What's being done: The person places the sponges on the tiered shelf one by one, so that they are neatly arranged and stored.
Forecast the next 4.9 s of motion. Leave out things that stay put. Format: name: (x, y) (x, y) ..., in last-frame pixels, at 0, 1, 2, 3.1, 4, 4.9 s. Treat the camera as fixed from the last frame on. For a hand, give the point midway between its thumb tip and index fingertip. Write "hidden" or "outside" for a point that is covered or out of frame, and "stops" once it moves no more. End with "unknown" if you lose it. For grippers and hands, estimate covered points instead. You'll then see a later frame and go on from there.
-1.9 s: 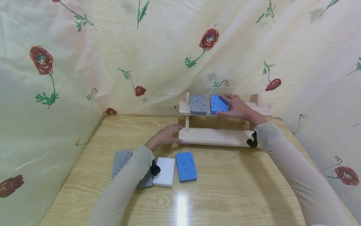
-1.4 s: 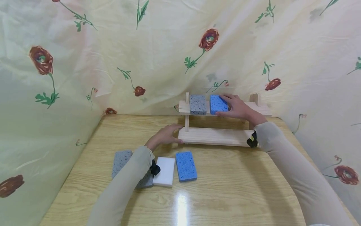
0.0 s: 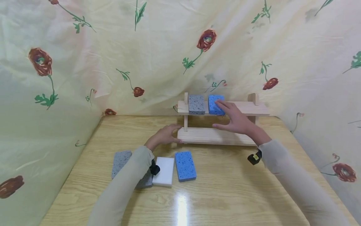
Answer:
right hand: (220, 114) (210, 128) (194, 152) (194, 163) stops

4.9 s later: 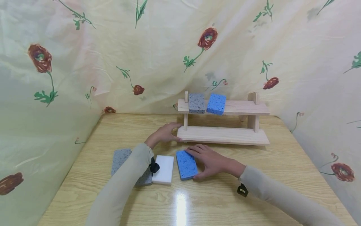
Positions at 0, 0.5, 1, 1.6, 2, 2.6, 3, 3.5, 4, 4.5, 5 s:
blue speckled sponge: (187, 165) (193, 160) (204, 151) (213, 141) (220, 134) (227, 127) (231, 126) (239, 123) (244, 115) (245, 109) (244, 107)
right hand: (195, 163) (201, 158) (212, 150) (222, 141) (229, 135) (237, 129) (241, 127) (248, 124) (254, 117) (256, 110) (254, 108)

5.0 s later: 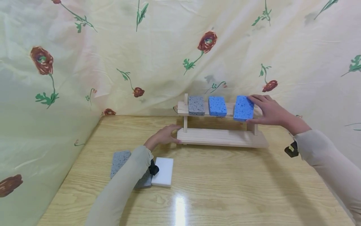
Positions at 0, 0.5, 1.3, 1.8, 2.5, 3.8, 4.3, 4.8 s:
right hand: (253, 110) (251, 108) (249, 107) (249, 107) (248, 109) (243, 109) (227, 120) (205, 139)

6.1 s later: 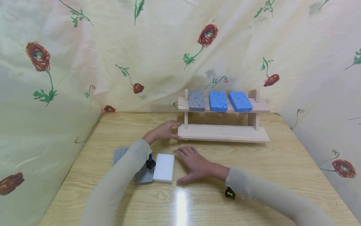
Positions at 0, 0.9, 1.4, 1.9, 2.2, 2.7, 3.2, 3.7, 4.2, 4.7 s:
white sponge: (164, 168) (164, 168) (164, 168) (164, 168) (165, 167) (169, 166) (175, 164) (183, 164) (195, 159) (204, 153)
right hand: (181, 166) (178, 166) (176, 168) (175, 168) (176, 167) (180, 165) (185, 163) (194, 161) (207, 156) (216, 151)

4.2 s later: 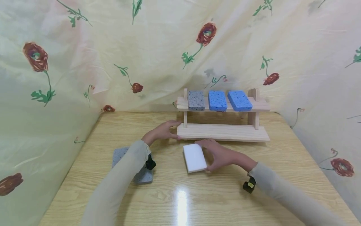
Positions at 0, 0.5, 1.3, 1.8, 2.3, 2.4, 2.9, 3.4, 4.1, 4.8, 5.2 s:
white sponge: (195, 158) (204, 153) (205, 143) (209, 138) (218, 134) (219, 133) (231, 131) (238, 129) (243, 129) stops
right hand: (206, 156) (215, 151) (217, 142) (221, 136) (229, 133) (231, 132) (243, 130) (250, 129) (255, 129) stops

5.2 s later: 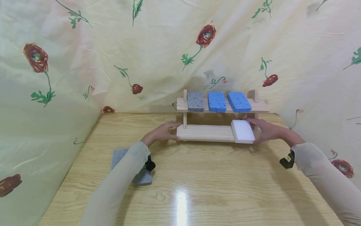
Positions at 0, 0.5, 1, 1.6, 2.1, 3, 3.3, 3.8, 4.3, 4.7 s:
right hand: (255, 132) (254, 132) (255, 132) (258, 133) (262, 133) (264, 136) stops

